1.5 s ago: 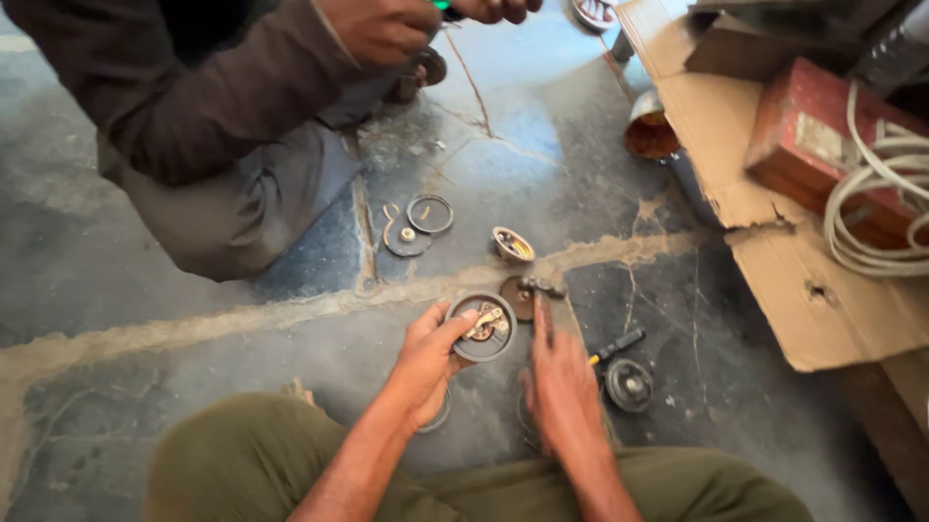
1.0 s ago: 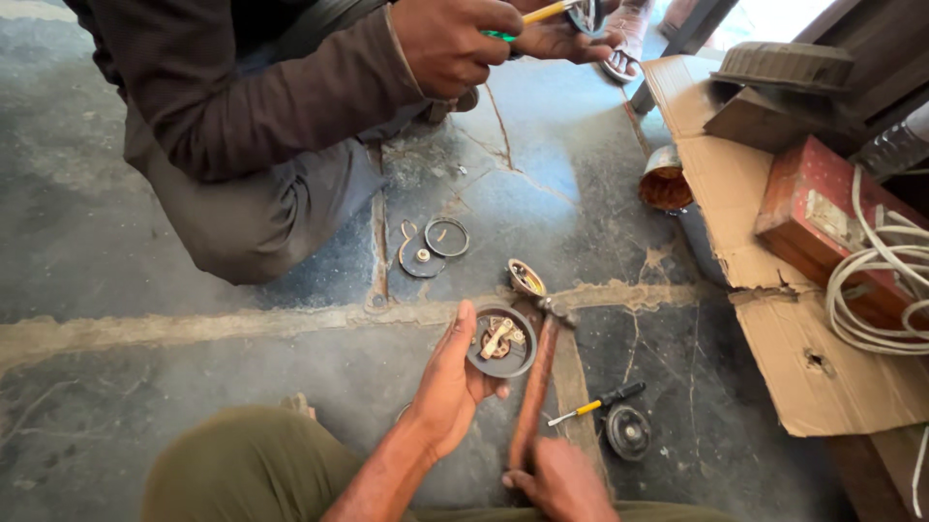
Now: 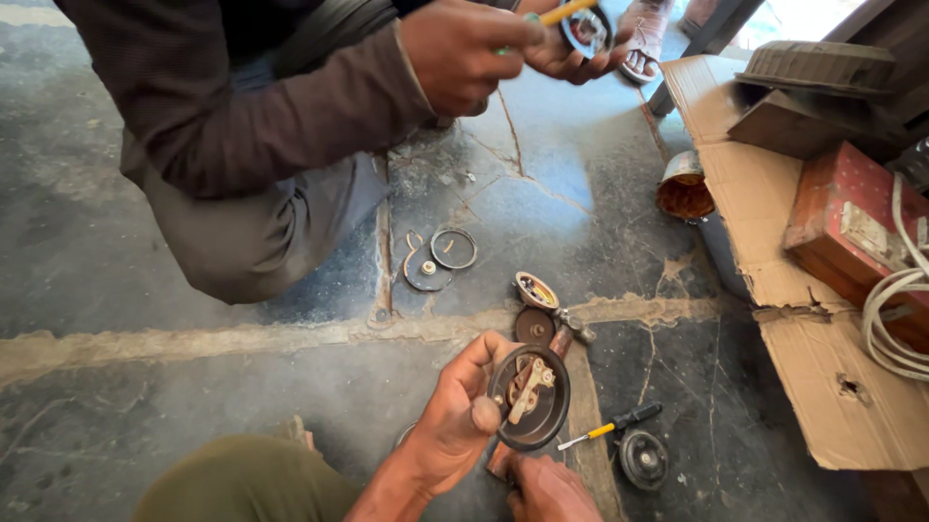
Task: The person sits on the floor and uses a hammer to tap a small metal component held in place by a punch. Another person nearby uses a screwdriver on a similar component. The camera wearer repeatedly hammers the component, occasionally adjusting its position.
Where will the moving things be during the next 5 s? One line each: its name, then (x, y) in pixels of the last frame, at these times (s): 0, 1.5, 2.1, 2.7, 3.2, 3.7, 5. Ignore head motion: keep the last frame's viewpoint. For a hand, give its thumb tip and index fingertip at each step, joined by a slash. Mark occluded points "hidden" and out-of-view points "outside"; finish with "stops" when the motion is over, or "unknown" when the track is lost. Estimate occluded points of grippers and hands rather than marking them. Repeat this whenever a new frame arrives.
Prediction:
wooden-handled ball-peen hammer: (560, 345) (560, 345) (560, 345) (560, 345) (560, 345) (560, 345) (618, 417)
round dark metal housing with contacts: (528, 397) (488, 406) (487, 399) (480, 402) (486, 402) (497, 399) (496, 404)
thin steel punch: hidden (521, 395) (520, 396) (517, 397) (513, 391) (513, 391) (512, 374)
left hand: (485, 410)/(521, 367) (492, 390)/(492, 383) (478, 390)/(488, 380) (467, 395)/(487, 378) (474, 395)/(495, 377) (500, 402)/(510, 373) (510, 389)/(502, 384)
right hand: (517, 499)/(511, 463) (544, 393)/(547, 374) (541, 390)/(544, 374) (533, 389)/(534, 376) (533, 392)/(535, 378) (526, 393)/(525, 378) (603, 386)/(574, 385)

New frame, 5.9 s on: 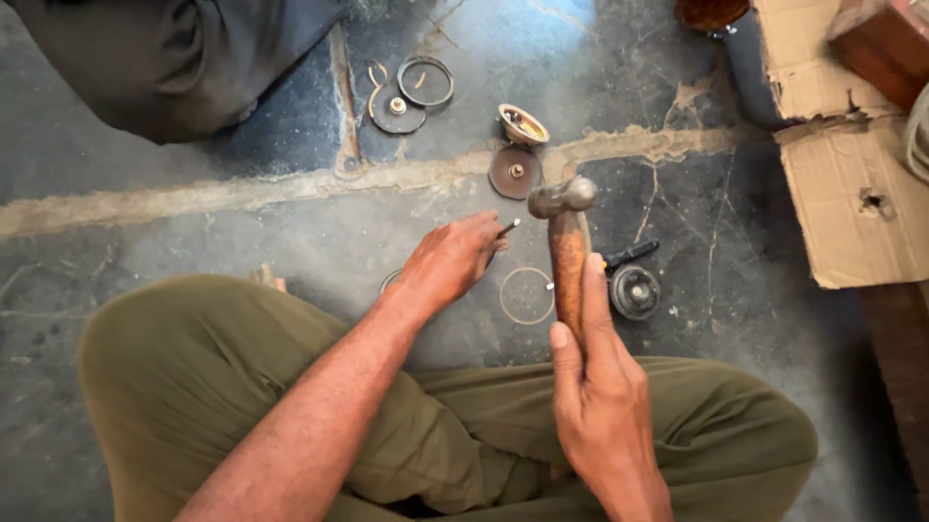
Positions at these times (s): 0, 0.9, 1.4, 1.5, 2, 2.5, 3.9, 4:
wooden-handled ball-peen hammer: (570, 283) (601, 284) (595, 295) (592, 295) (554, 301) (571, 303) (581, 307) (563, 304)
round dark metal housing with contacts: (491, 252) (486, 253) (482, 255) (483, 255) (485, 237) (488, 218) stops
right hand: (562, 328)/(603, 260) (585, 320)/(636, 262) (581, 317)/(627, 262) (578, 317)/(624, 259) (544, 333)/(580, 261) (560, 332)/(605, 269) (567, 340)/(616, 283) (549, 340)/(592, 277)

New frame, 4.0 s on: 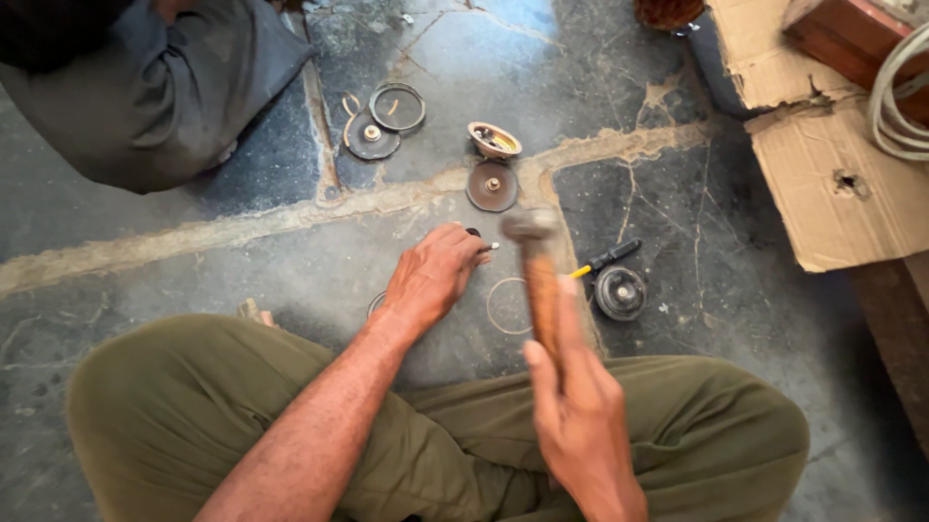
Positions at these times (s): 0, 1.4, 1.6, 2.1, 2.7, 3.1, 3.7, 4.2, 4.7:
wooden-handled ball-peen hammer: (546, 312) (578, 314) (564, 317) (558, 316) (524, 313) (578, 312) (593, 317) (573, 316) (568, 317)
thin steel punch: (488, 249) (481, 240) (481, 243) (486, 245) (482, 247) (493, 245) (480, 218) (465, 222) (473, 232)
left hand: (482, 260)/(481, 250) (482, 250)/(477, 242) (483, 252)/(477, 245) (482, 255)/(479, 247) (477, 255)/(480, 244) (482, 256)/(482, 248) (476, 240)/(476, 230) (467, 241)/(463, 235) (475, 245)/(470, 237)
right hand: (535, 348)/(571, 283) (564, 344)/(611, 287) (551, 344)/(594, 285) (547, 348)/(589, 285) (520, 352)/(549, 285) (550, 355)/(586, 300) (576, 340)/(625, 282) (556, 348)/(605, 288) (552, 348)/(598, 288)

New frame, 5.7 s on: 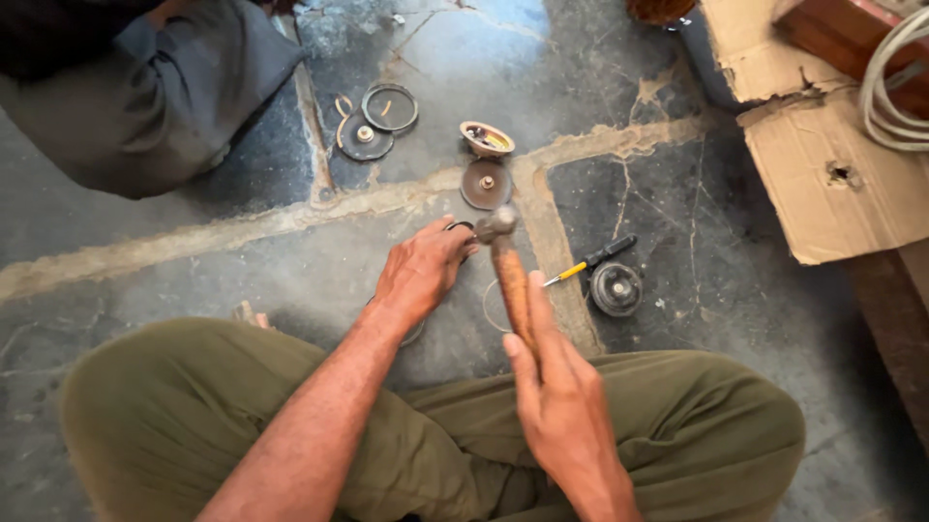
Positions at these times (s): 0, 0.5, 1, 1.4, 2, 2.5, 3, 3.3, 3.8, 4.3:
wooden-handled ball-peen hammer: (517, 304) (522, 312) (560, 309) (536, 313) (651, 341) (552, 308) (549, 311) stops
round dark metal housing with contacts: (462, 232) (463, 229) (466, 240) (462, 232) (465, 231) (465, 235) (462, 251) stops
thin steel punch: (473, 241) (475, 239) (469, 230) (471, 236) (479, 239) (469, 226) (469, 230) (459, 221) (465, 220) (470, 224)
right hand: (512, 341)/(540, 274) (516, 348)/(546, 284) (548, 339)/(590, 281) (528, 347)/(565, 284) (542, 354)/(589, 287) (539, 337)/(581, 278) (538, 338)/(577, 279) stops

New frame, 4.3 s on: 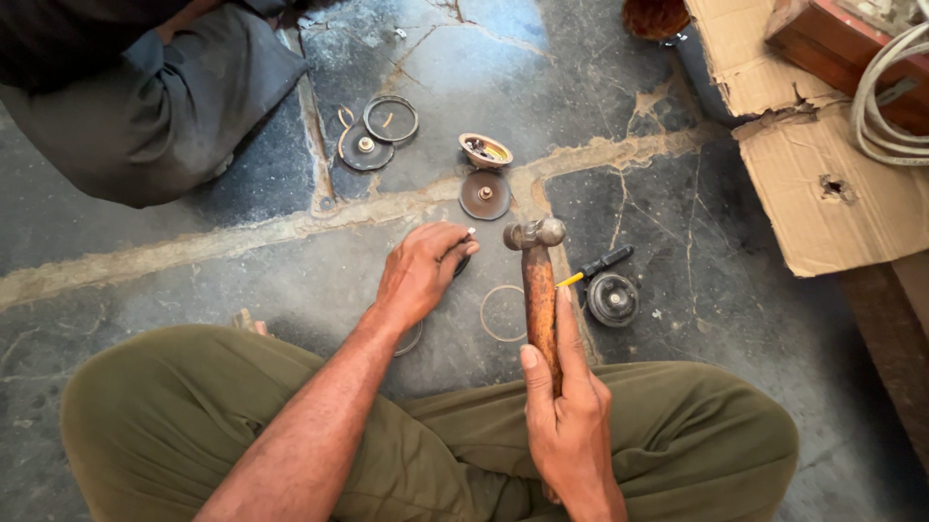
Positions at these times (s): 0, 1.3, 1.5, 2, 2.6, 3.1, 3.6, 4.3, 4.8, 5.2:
wooden-handled ball-peen hammer: (540, 319) (562, 290) (521, 290) (554, 292) (551, 303) (550, 310) (546, 309) (532, 308) (525, 290) (528, 300)
round dark metal housing with contacts: (460, 262) (469, 256) (471, 253) (477, 247) (465, 247) (460, 240) (459, 243) (459, 242) (473, 234) (473, 240)
right hand: (530, 347)/(568, 288) (549, 333)/(595, 259) (519, 323)/(547, 255) (544, 334)/(584, 264) (546, 336)/(578, 278) (545, 335)/(582, 278) (538, 337)/(577, 277) (529, 342)/(559, 280) (528, 330)/(553, 259) (527, 327)/(550, 262)

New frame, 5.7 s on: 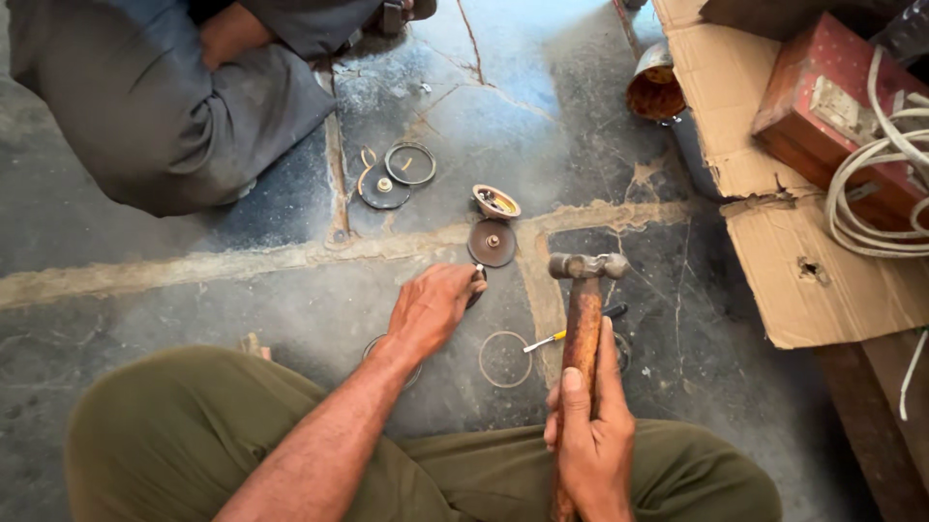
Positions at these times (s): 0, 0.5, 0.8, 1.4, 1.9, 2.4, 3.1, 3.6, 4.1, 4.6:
wooden-handled ball-peen hammer: (579, 355) (568, 357) (562, 357) (523, 354) (544, 355) (540, 355) (542, 357) (509, 356) (511, 350) (553, 351)
round dark metal housing with contacts: (475, 290) (473, 288) (475, 287) (473, 280) (475, 281) (474, 278) (474, 281) (473, 277) (469, 274) (465, 271)
right hand: (571, 378)/(603, 328) (561, 379)/(593, 328) (554, 384)/(588, 330) (519, 387)/(548, 326) (537, 395)/(577, 337) (535, 384)/(569, 326) (536, 388)/(573, 330) (509, 392)/(533, 331) (516, 388)/(545, 326) (545, 377)/(580, 324)

